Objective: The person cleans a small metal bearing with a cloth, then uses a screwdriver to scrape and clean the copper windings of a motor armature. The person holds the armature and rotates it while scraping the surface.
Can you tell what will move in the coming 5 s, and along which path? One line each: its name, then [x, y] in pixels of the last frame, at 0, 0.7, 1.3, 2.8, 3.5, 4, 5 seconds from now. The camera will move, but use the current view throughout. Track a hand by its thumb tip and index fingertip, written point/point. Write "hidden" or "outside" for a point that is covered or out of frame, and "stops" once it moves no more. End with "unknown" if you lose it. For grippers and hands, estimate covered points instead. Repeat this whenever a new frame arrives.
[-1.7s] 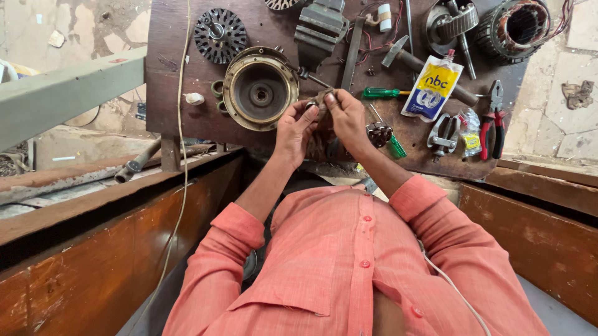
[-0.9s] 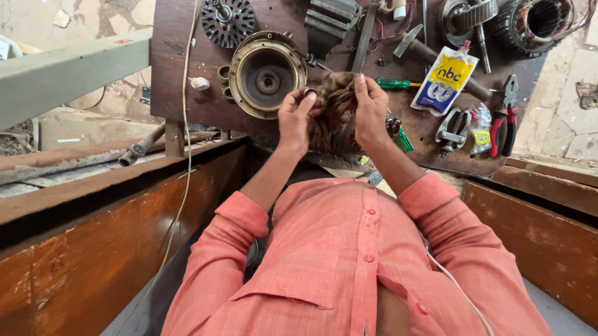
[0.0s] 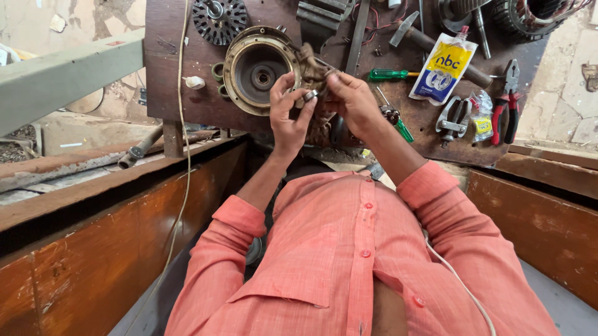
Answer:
small metal ball bearing: [310, 95] [302, 90] [306, 95] [305, 95] [321, 90] stops
left hand: [314, 101]/[309, 91] [306, 95]/[305, 89] [299, 93]/[304, 94] [298, 96]/[302, 96] [319, 107]/[308, 90] [322, 98]/[321, 96] [314, 90]/[318, 89]
right hand: [333, 79]/[322, 78] [335, 79]/[327, 73] [316, 103]/[310, 85] [314, 109]/[317, 100] [326, 93]/[323, 81] [329, 81]/[327, 79] [337, 78]/[326, 82]

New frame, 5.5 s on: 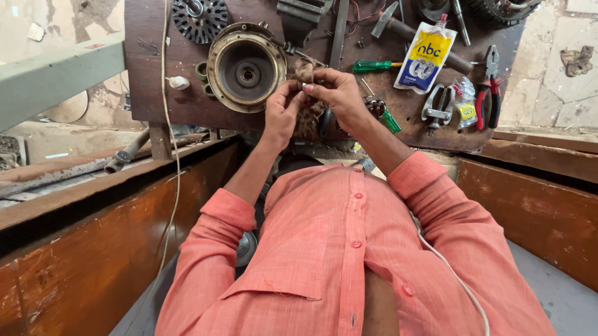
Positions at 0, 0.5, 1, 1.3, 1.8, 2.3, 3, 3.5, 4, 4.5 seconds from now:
dirty brown cloth rag: [307, 101] [310, 96] [307, 97] [308, 92] [302, 115] [302, 116] [303, 114] [308, 110] [307, 113] [312, 116]
left hand: [304, 93]/[307, 86] [295, 94]/[302, 95] [292, 87]/[296, 91] [293, 83]/[297, 86] [295, 91]/[300, 83] [294, 86]/[297, 86] [298, 86]/[301, 81] [299, 90]/[293, 68] [298, 82]/[304, 81] [299, 80]/[307, 81]
right hand: [308, 88]/[306, 78] [315, 82]/[312, 72] [304, 104]/[304, 78] [307, 93]/[312, 79] [305, 99]/[301, 78] [305, 101]/[306, 86] [308, 98]/[303, 82] [307, 99]/[311, 91] [309, 99]/[307, 82] [317, 100]/[315, 86]

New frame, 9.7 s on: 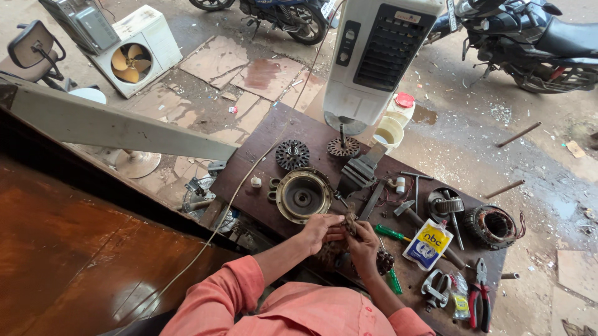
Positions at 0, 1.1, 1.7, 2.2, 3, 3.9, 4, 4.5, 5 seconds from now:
small metal ball bearing: hidden [340, 216] [363, 248] [382, 264] [388, 250] [374, 254] [374, 254] [374, 250] [375, 246]
dirty brown cloth rag: [340, 239] [337, 241] [449, 238] stops
left hand: [340, 216]/[343, 220] [343, 221]/[344, 207] [353, 239]/[363, 238] [375, 262]/[383, 257] [374, 249]/[379, 235] [373, 259]/[381, 240] [372, 279]/[379, 264] [394, 247]/[397, 227] [374, 250]/[379, 219]
right hand: [344, 231]/[347, 222] [350, 229]/[354, 225] [368, 262]/[375, 242] [382, 278]/[398, 253] [396, 275]/[408, 262] [412, 274]/[424, 248] [422, 273]/[431, 236] [380, 272]/[429, 237] [394, 283]/[427, 232]

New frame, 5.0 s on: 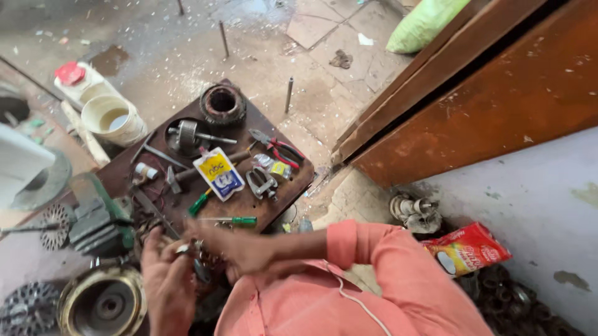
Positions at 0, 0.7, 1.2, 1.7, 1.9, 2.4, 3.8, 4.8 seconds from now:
small metal ball bearing: [185, 249] [168, 245] [154, 242] [182, 255] hidden hidden hidden [213, 220]
left hand: [184, 257]/[156, 230] [185, 240]/[175, 239] [152, 244]/[126, 215] [180, 255]/[152, 228] [193, 253]/[170, 225] [188, 250]/[163, 228] [241, 236]/[205, 206] [211, 229]/[171, 207]
right hand: [217, 260]/[176, 197] [196, 272]/[159, 211] [214, 288]/[173, 232] [211, 277]/[178, 218] [206, 284]/[166, 215] [222, 302]/[177, 227] [250, 226]/[215, 174] [267, 267]/[224, 204]

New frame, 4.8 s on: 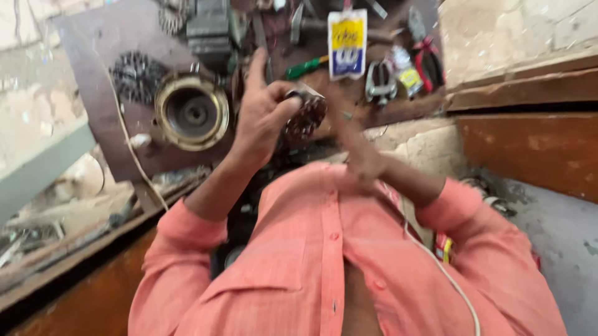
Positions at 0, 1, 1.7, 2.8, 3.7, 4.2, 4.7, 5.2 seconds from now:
small metal ball bearing: [295, 97] [301, 93] [285, 109] [204, 141] [228, 122] [224, 127] [232, 131] [223, 130]
dirty brown cloth rag: [241, 93] [241, 93] [241, 93] [244, 98] [244, 130] [244, 122] [250, 129] [249, 118]
left hand: [291, 105]/[261, 57] [298, 107]/[253, 49] [278, 114]/[237, 67] [189, 149]/[182, 127] [210, 134]/[206, 114] [202, 124]/[219, 111] [237, 115]/[231, 114] [220, 139]/[216, 121]
right hand: [331, 177]/[321, 87] [364, 178]/[361, 76] [343, 186]/[331, 95] [244, 74]/[248, 71] [232, 113]/[227, 109] [243, 103]/[233, 96] [245, 113]/[241, 105] [254, 97]/[249, 91]

